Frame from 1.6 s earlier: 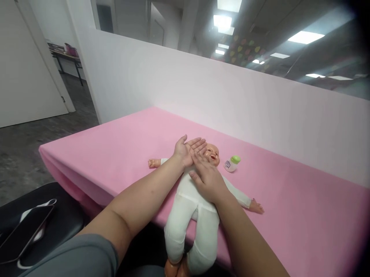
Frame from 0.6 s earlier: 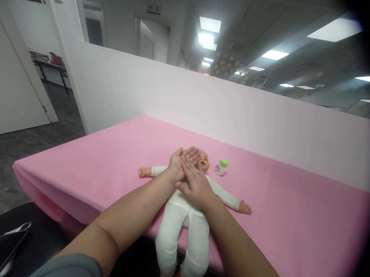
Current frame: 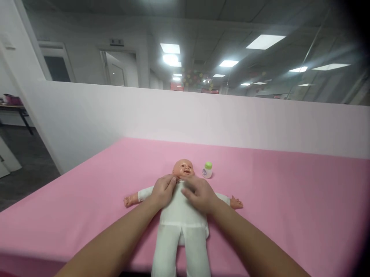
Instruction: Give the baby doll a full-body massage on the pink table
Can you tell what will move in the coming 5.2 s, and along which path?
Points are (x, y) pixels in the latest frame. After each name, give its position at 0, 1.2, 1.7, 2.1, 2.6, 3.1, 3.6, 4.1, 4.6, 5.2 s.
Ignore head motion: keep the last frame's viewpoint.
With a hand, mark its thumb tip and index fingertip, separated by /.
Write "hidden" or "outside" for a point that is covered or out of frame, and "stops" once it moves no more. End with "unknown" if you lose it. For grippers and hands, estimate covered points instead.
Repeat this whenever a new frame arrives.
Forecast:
baby doll in white outfit: (183, 209) (189, 201) (187, 203) (184, 196) (184, 200) (184, 195) (184, 199) (184, 197) (184, 199) (187, 197)
left hand: (177, 176)/(182, 180) (190, 250)/(202, 223) (186, 200)/(189, 182) (182, 192)/(185, 178) (182, 190)/(184, 178) (190, 221)/(202, 217) (183, 192)/(184, 176) (177, 184)/(177, 175) (177, 185)/(179, 176) (188, 213)/(198, 212)
right hand: (183, 191)/(179, 180) (198, 184)/(193, 184) (196, 186)/(191, 184) (183, 256)/(170, 229) (188, 192)/(187, 177) (194, 183)/(192, 180) (191, 188)/(192, 178) (182, 233)/(172, 216) (188, 191)/(188, 178) (197, 184)/(192, 178)

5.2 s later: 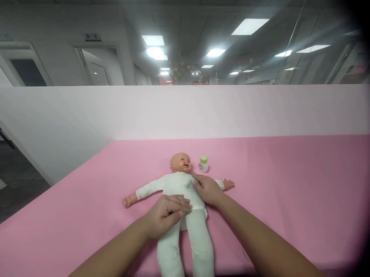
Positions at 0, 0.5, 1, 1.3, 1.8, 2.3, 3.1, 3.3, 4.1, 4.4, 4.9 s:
left hand: (185, 214)/(196, 211) (178, 191)/(178, 176) (174, 188)/(175, 175) (175, 188)/(176, 175) (176, 197)/(182, 187) (182, 201)/(187, 183) (174, 186)/(173, 176) (172, 185)/(174, 175) (155, 187)/(154, 180) (149, 182)/(143, 178) (148, 175)/(136, 165)
right hand: (193, 181)/(188, 176) (191, 184)/(188, 177) (181, 234)/(172, 221) (182, 199)/(177, 185) (190, 181)/(189, 176) unknown

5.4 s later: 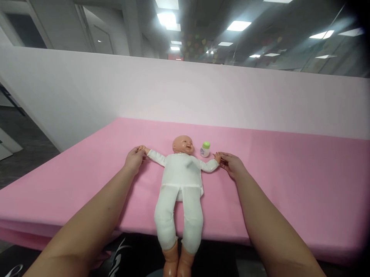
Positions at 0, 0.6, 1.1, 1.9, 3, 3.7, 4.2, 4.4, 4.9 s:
right hand: (219, 155)/(219, 153) (219, 157)/(219, 153) (218, 158)/(216, 151) (215, 158)/(214, 152) (215, 158)/(216, 157) (218, 161)/(220, 162) (220, 162)/(219, 161) stops

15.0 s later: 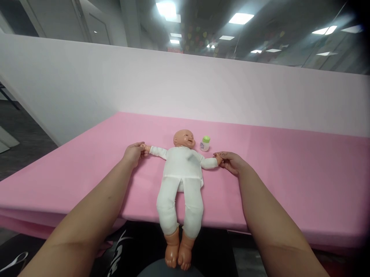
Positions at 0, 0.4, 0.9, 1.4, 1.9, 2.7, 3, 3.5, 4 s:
left hand: (146, 148)/(145, 143) (147, 146)/(145, 145) (146, 147)/(145, 144) (148, 147)/(144, 144) (147, 144)/(144, 146) (150, 147)/(146, 141) (152, 147)/(147, 141) (155, 148)/(155, 139) (155, 149)/(151, 140)
right hand: (220, 157)/(216, 154) (217, 155)/(217, 155) (218, 152)/(218, 152) (220, 154)/(219, 151) (219, 149)/(219, 155) (221, 148)/(221, 147) (217, 149)/(218, 148) (213, 152)/(213, 148) (212, 154)/(213, 151)

